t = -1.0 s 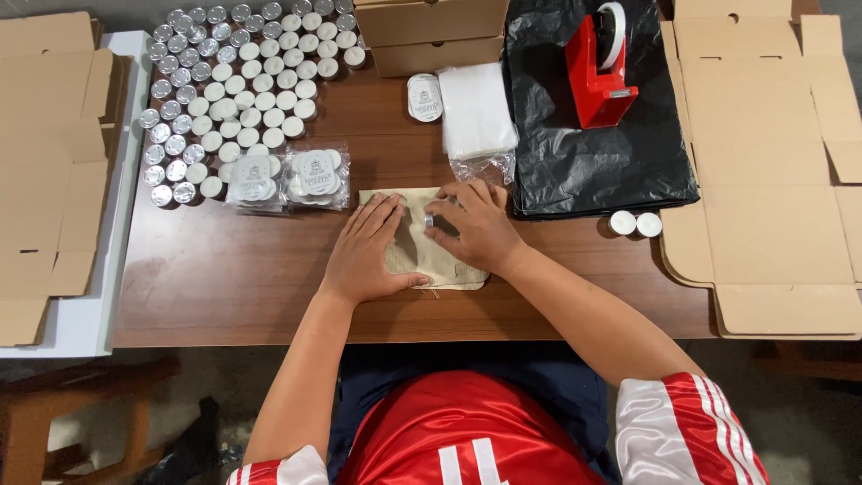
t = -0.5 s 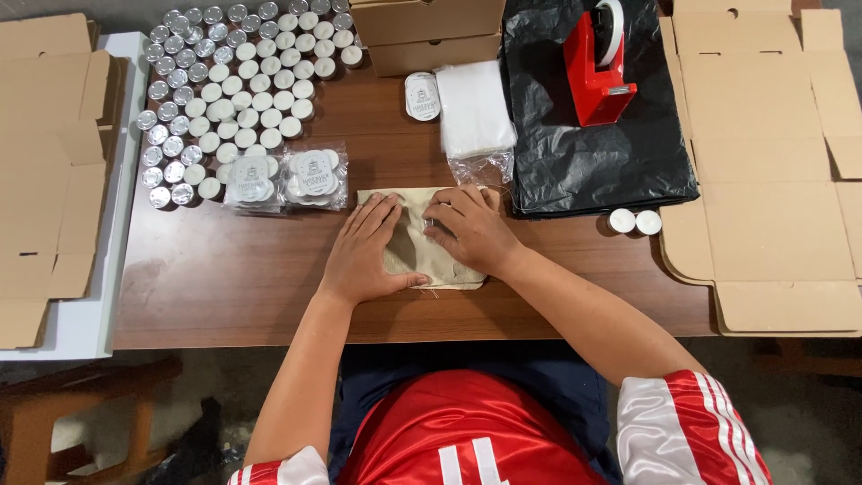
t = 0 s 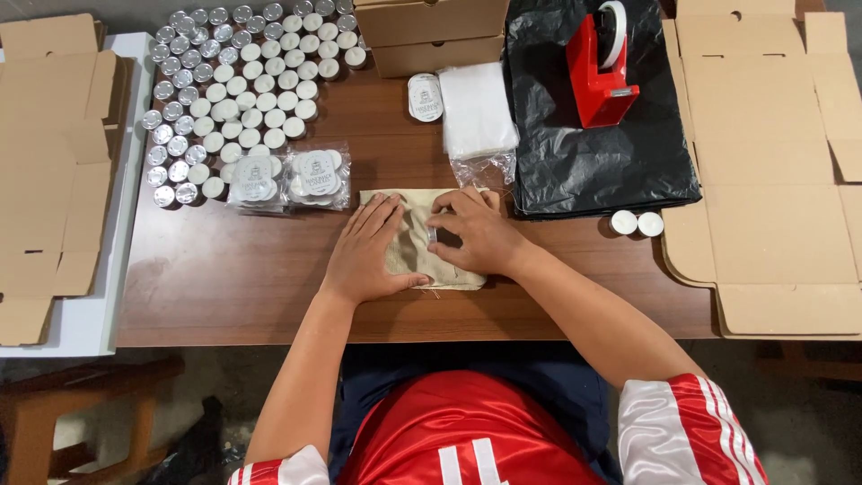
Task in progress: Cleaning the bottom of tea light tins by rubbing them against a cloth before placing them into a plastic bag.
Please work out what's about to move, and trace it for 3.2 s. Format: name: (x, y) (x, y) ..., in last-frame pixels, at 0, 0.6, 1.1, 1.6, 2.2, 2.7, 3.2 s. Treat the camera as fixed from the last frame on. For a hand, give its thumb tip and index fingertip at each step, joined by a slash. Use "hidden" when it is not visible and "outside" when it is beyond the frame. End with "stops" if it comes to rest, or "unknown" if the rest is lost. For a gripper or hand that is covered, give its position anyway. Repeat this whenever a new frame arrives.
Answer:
silver tea light tin: (432, 236) (431, 241) (429, 236) (427, 227) (472, 211) (476, 230) (554, 230)
right hand: (428, 248)/(432, 224) (429, 254)/(431, 226) (426, 251)/(430, 222) (424, 240)/(429, 215) (487, 216)/(453, 205) (483, 248)/(464, 210) (548, 242)/(552, 223)

